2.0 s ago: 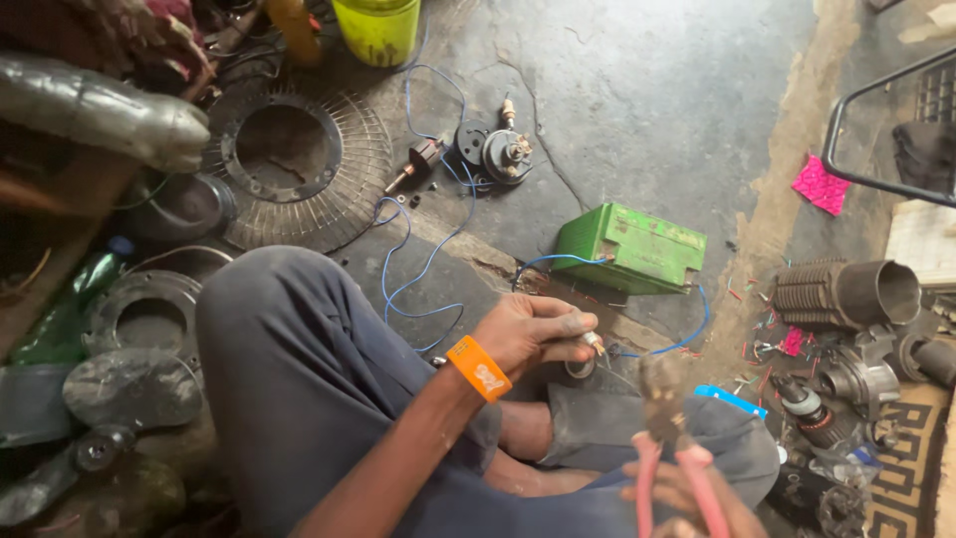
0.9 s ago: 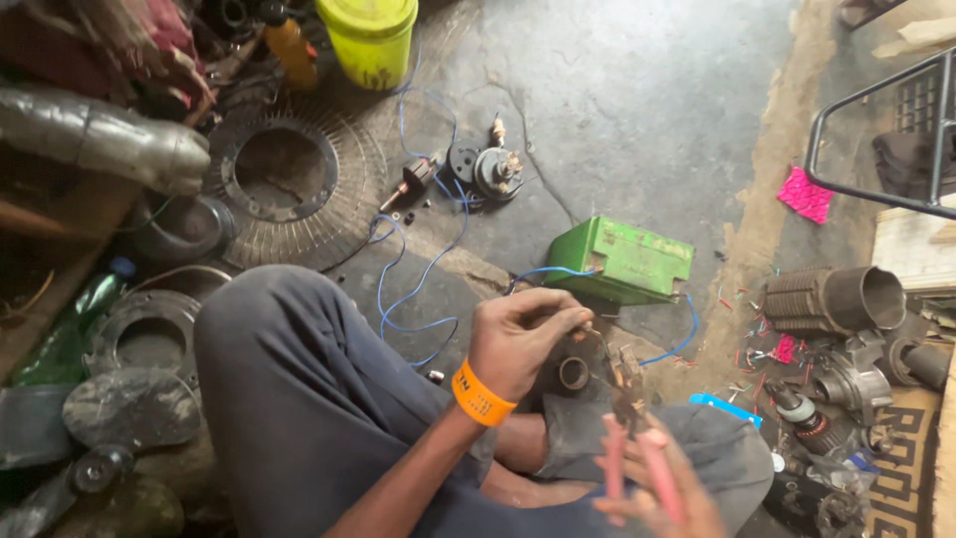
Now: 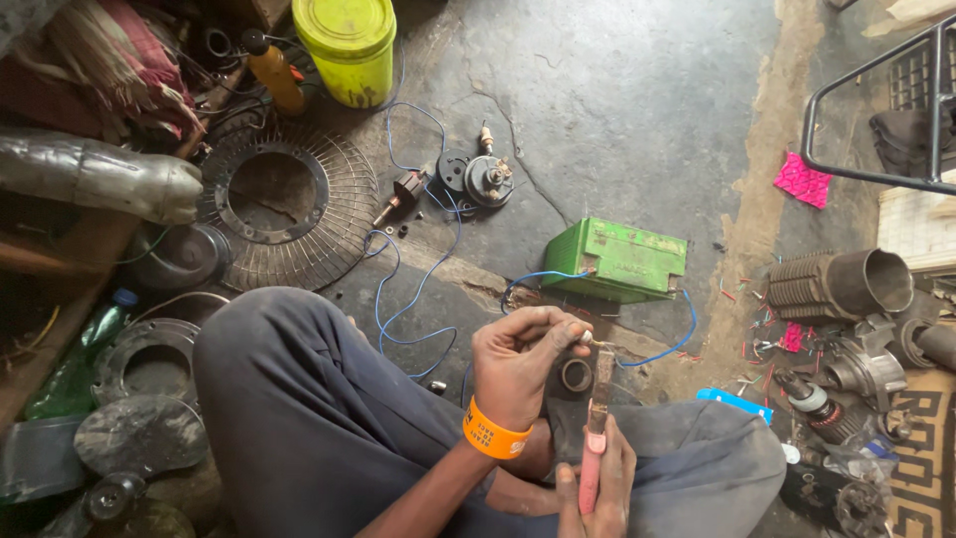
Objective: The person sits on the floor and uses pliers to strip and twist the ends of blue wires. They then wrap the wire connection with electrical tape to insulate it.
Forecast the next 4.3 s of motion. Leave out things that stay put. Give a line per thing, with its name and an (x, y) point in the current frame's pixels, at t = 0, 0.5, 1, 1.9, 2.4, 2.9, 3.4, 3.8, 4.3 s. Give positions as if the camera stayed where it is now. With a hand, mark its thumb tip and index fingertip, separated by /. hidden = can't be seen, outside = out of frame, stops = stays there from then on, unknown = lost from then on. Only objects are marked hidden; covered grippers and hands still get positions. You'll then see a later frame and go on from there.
pink-handled pliers: (596, 433) (567, 532) outside outside outside outside outside outside outside
small white connector with wire leads: (589, 338) (561, 452) outside outside outside outside outside outside outside
left hand: (572, 324)/(577, 321) (540, 445)/(544, 433) (522, 533)/(526, 519) outside outside outside outside outside outside
right hand: (566, 463)/(615, 422) outside/(581, 503) outside outside outside outside outside outside outside

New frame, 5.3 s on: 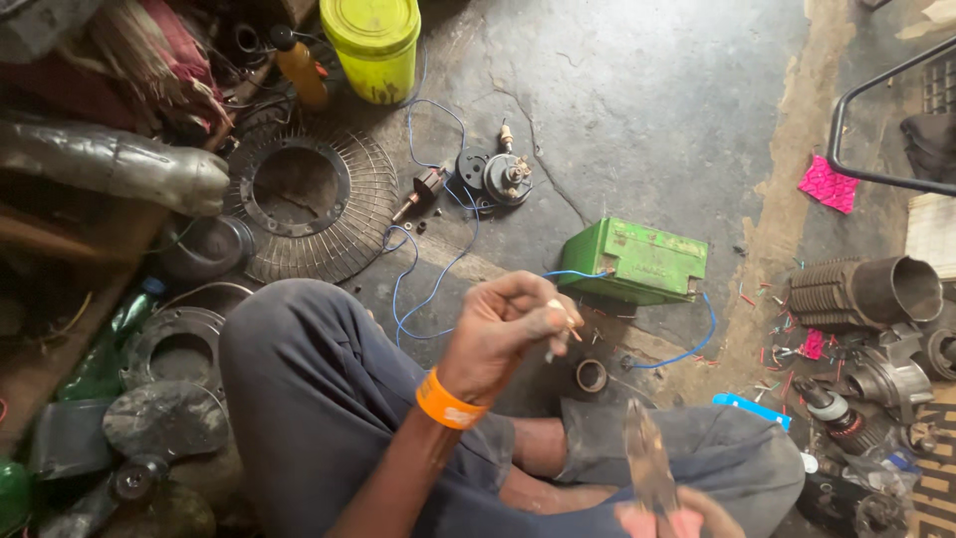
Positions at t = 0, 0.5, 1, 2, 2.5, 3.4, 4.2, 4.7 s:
pink-handled pliers: (657, 505) (603, 384) (513, 457) stops
small white connector with wire leads: (560, 311) (672, 294) (701, 378) (519, 450) (509, 470) (309, 404) (413, 461) (389, 457)
left hand: (554, 310)/(551, 306) (662, 297)/(650, 287) (682, 360)/(671, 363) (501, 447)/(499, 432) (475, 472)/(475, 459) (279, 404)/(271, 394) (398, 458)/(382, 451) (374, 453)/(365, 449)
right hand: (656, 507)/(659, 467) (618, 370)/(592, 332) (709, 416)/(742, 368) (537, 465)/(544, 453) (540, 475)/(518, 482) (502, 499)/(511, 465) (526, 487)/(522, 458) (481, 489)/(472, 473)

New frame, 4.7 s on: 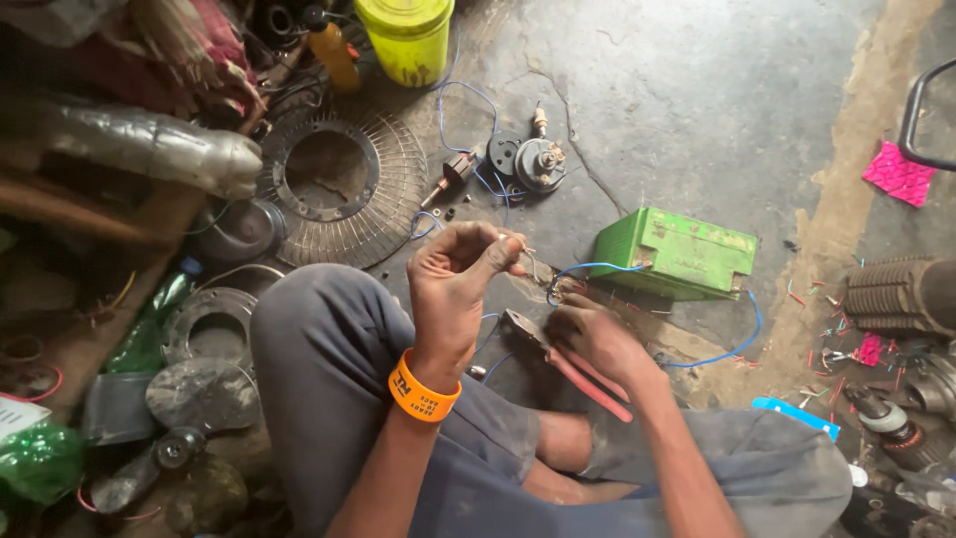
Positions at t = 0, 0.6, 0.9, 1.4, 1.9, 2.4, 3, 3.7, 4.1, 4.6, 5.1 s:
pink-handled pliers: (560, 356) (560, 356) (560, 356) (560, 356) (552, 308) (589, 317) (627, 347) (767, 362) (649, 358) (670, 301) (640, 297)
small white connector with wire leads: (518, 245) (508, 284) (530, 293) (541, 286) (537, 237) (553, 179) (653, 164) (652, 139) (686, 130) (724, 113) (692, 135)
left hand: (507, 242)/(501, 238) (497, 279)/(494, 276) (519, 283)/(512, 283) (542, 278)/(533, 280) (533, 231)/(526, 234) (544, 177)/(538, 176) (652, 174)/(644, 158) (650, 139)/(644, 129) (685, 134)/(679, 121) (719, 123)/(712, 106) (687, 145)/(679, 124)
right hand: (558, 337)/(549, 328) (517, 354)/(522, 337) (531, 327)/(541, 319) (541, 351)/(537, 330) (550, 331)/(578, 286) (597, 338)/(574, 325) (677, 411)/(622, 336) (771, 387)/(756, 323) (652, 384)/(627, 343) (713, 333)/(653, 288) (655, 323)/(627, 290)

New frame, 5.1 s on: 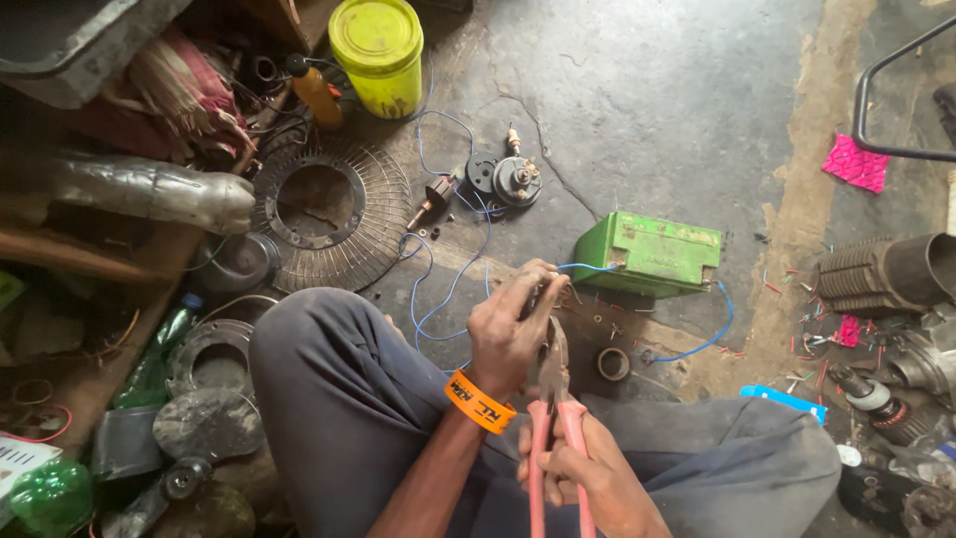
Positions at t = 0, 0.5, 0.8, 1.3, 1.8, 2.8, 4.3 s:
pink-handled pliers: (554, 407) (528, 430) (520, 447) (513, 444) (512, 426) (510, 357) (510, 357)
small white connector with wire leads: (560, 278) (516, 308) (496, 334) (468, 356) (460, 345) (478, 276) (497, 269)
short blue wire piece: hidden (497, 376) (469, 399) (440, 407) (428, 390) (462, 328) (488, 290)
left hand: (558, 286)/(547, 268) (508, 310)/(504, 303) (486, 331)/(484, 324) (466, 349)/(459, 346) (453, 341)/(451, 338) (472, 269)/(468, 269) (483, 263)/(484, 266)
right hand: (550, 456)/(533, 410) (502, 491)/(488, 433) (488, 530)/(458, 437) (465, 522)/(444, 436) (459, 502)/(451, 418) (492, 344)/(493, 314) (512, 288)/(514, 276)

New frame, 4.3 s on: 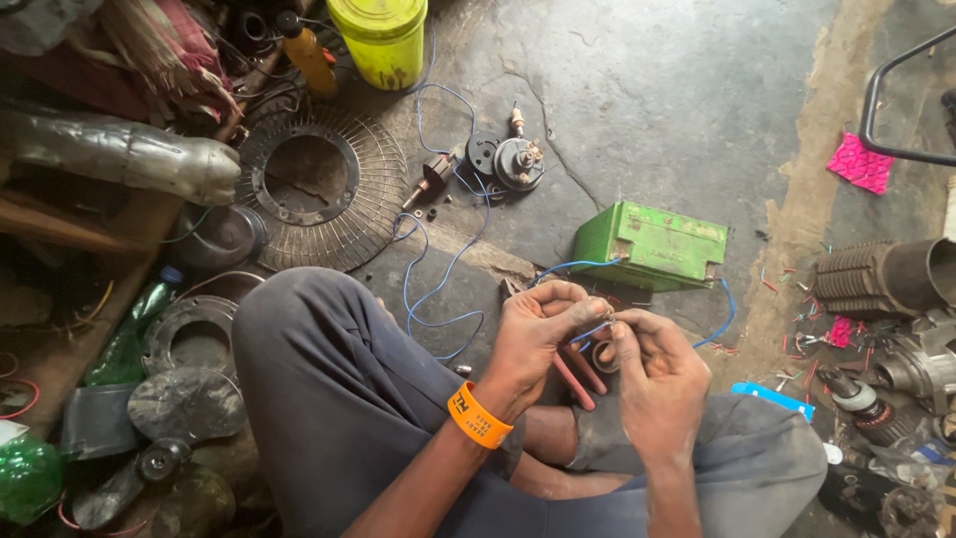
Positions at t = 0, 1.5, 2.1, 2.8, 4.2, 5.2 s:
small white connector with wire leads: (608, 311) (485, 282) (470, 279) (468, 290) (514, 222) (550, 239)
short blue wire piece: (592, 332) (475, 294) (460, 292) (453, 306) (496, 268) (548, 254)
left hand: (593, 303)/(590, 304) (468, 273)/(471, 278) (457, 269)/(462, 278) (455, 281)/(456, 289) (511, 220)/(502, 223) (538, 231)/(532, 242)
right hand: (618, 330)/(618, 315) (493, 303)/(499, 281) (478, 298)/(484, 278) (472, 304)/(476, 287) (525, 284)/(522, 269) (563, 261)/(565, 243)

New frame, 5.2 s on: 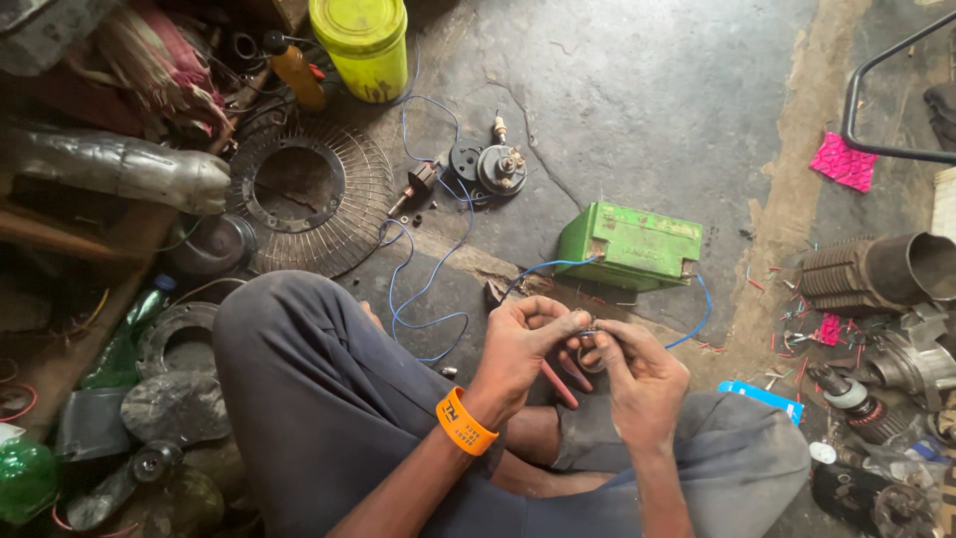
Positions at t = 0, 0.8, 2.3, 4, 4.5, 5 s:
small white connector with wire leads: (589, 324) (589, 335) (563, 365) hidden hidden hidden
short blue wire piece: (586, 335) (580, 346) (530, 434) hidden hidden hidden
left hand: (577, 317)/(570, 325) (571, 327)/(571, 339) (555, 369)/(554, 371) unknown
right hand: (600, 339)/(601, 320) (595, 354)/(604, 335) (583, 383)/(575, 377) unknown

